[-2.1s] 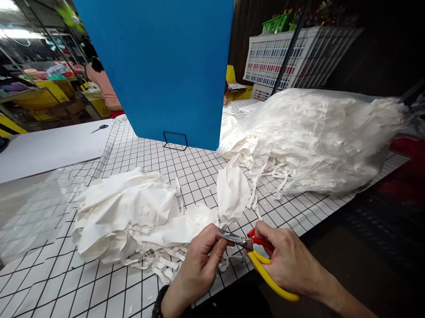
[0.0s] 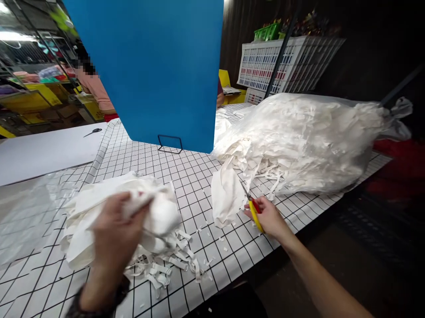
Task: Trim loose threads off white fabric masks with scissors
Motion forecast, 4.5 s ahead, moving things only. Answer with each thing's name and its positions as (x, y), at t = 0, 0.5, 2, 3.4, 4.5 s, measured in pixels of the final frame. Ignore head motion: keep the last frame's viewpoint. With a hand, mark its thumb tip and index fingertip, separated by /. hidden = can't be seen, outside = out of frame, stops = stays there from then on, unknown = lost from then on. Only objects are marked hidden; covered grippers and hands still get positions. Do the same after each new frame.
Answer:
red and yellow scissors: (253, 208) (206, 239) (236, 208) (248, 246) (244, 253)
white fabric mask: (151, 203) (119, 210) hidden hidden hidden
white fabric mask: (227, 194) (225, 201) (199, 227) (208, 222) (210, 221)
left hand: (152, 205)/(142, 196) (195, 191)/(192, 186) (183, 248)/(192, 260) (211, 237)/(219, 245) (216, 241)/(218, 253)
right hand: (244, 209)/(253, 208) (207, 244)/(209, 235) (232, 212)/(236, 205) (238, 259)/(247, 238) (230, 258)/(245, 247)

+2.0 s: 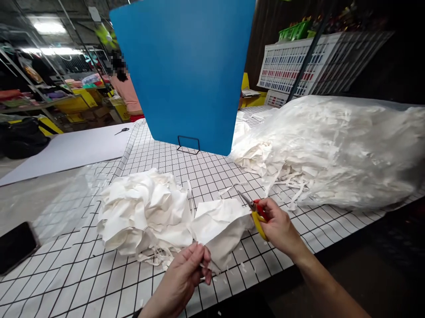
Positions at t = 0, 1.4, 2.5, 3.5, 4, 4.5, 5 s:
red and yellow scissors: (256, 213) (269, 254) (264, 260) (257, 244) (258, 252) (253, 240) (247, 228)
white fabric mask: (219, 227) (230, 223) (232, 223) (228, 230) (231, 227) (237, 210) (242, 208)
left hand: (203, 245)/(210, 258) (230, 238)/(238, 248) (235, 243)/(237, 256) (213, 225)/(217, 246) (216, 202)/(220, 196) (204, 210)/(202, 206) (213, 222)/(216, 212)
right hand: (251, 216)/(255, 209) (257, 266)/(267, 245) (249, 263)/(265, 254) (245, 252)/(253, 244) (252, 252)/(259, 247) unknown

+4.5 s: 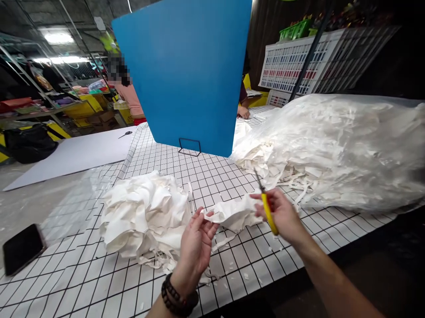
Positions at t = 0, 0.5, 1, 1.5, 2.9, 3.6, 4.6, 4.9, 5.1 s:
red and yellow scissors: (253, 244) (246, 231) (247, 234) (260, 236) (262, 258) (261, 260) (272, 181) (273, 170) (265, 160)
white fabric mask: (236, 213) (241, 211) (246, 213) (245, 213) (245, 216) (244, 216) (188, 207) (162, 203) (162, 203)
left hand: (203, 213)/(201, 208) (212, 225)/(215, 215) (233, 243)/(231, 252) (235, 242)/(241, 248) (234, 243)/(239, 253) (234, 245)/(240, 256) unknown

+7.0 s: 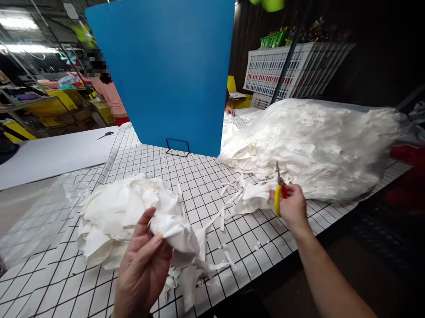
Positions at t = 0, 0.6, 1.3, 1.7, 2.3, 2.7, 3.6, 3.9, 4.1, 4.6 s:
red and yellow scissors: (280, 190) (245, 221) (247, 267) (229, 236) (249, 249) (243, 252) (244, 254) (245, 254) (245, 255) (224, 224)
white fabric mask: (181, 243) (211, 231) (207, 225) (209, 235) (210, 234) (207, 230) (207, 230) (207, 230) (206, 229) (208, 239)
left hand: (163, 233)/(154, 208) (188, 197)/(180, 185) (230, 234)/(234, 243) (216, 245)/(219, 254) (213, 237)/(217, 245) (216, 242)/(222, 256) (218, 245)/(221, 259) (218, 245)/(222, 259) (218, 245)/(224, 256) (188, 245)/(195, 251)
right hand: (266, 191)/(278, 190) (229, 227)/(237, 221) (240, 263)/(243, 254) (219, 238)/(226, 228) (235, 255)/(245, 241) (232, 262)/(241, 242) (238, 259)/(247, 249) (238, 259)/(249, 251) (236, 262)/(250, 251) (220, 230)/(226, 221)

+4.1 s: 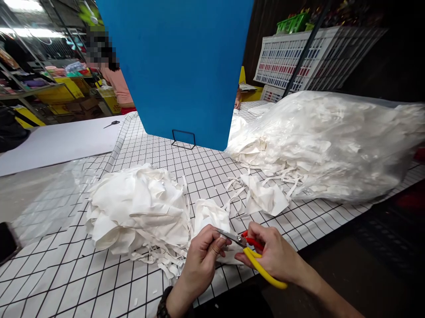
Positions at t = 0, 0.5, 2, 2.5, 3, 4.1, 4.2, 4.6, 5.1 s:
red and yellow scissors: (250, 250) (230, 218) (228, 211) (269, 164) (241, 214) (207, 200) (213, 193) (210, 212) (261, 184)
white fabric mask: (212, 222) (214, 231) (205, 166) (213, 185) (197, 202) (174, 214) (172, 212) (183, 196) (195, 207)
left hand: (224, 238)/(229, 250) (194, 236)/(201, 243) (163, 115)/(180, 125) (166, 150)/(171, 153) (154, 168)/(153, 172) (131, 114)/(133, 136) (121, 105)/(128, 131) (149, 91)/(149, 113) (188, 160)/(181, 160)
right hand: (241, 256)/(256, 246) (225, 224)/(231, 215) (215, 215)/(226, 205) (253, 168)/(259, 167) (230, 236)/(229, 218) (202, 216)/(206, 202) (205, 210)/(210, 199) (204, 233)/(206, 213) (246, 189)/(251, 185)

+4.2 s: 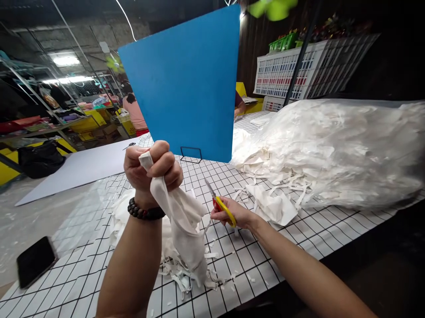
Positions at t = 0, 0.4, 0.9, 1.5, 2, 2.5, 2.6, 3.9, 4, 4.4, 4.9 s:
red and yellow scissors: (219, 203) (217, 222) (261, 193) (270, 222) (239, 239) (226, 212) (224, 212) (240, 248) stops
white fabric mask: (182, 221) (191, 206) (202, 216) (207, 226) (209, 229) (194, 228) (193, 227) (196, 228) stops
left hand: (143, 139)/(147, 157) (162, 128)/(162, 143) (194, 175)/(188, 175) (232, 216)/(241, 218) (229, 252)/(229, 259) (211, 240)/(220, 239) (210, 240)/(219, 239) (213, 241)/(220, 251) stops
right hand: (212, 220)/(216, 210) (212, 241)/(213, 223) (248, 199)/(253, 194) (252, 225)/(256, 226) (232, 247)/(236, 232) (217, 229)/(215, 211) (216, 229)/(214, 213) (231, 265)/(239, 240) (230, 265)/(238, 240) (229, 262)/(240, 243) (233, 259)/(245, 246)

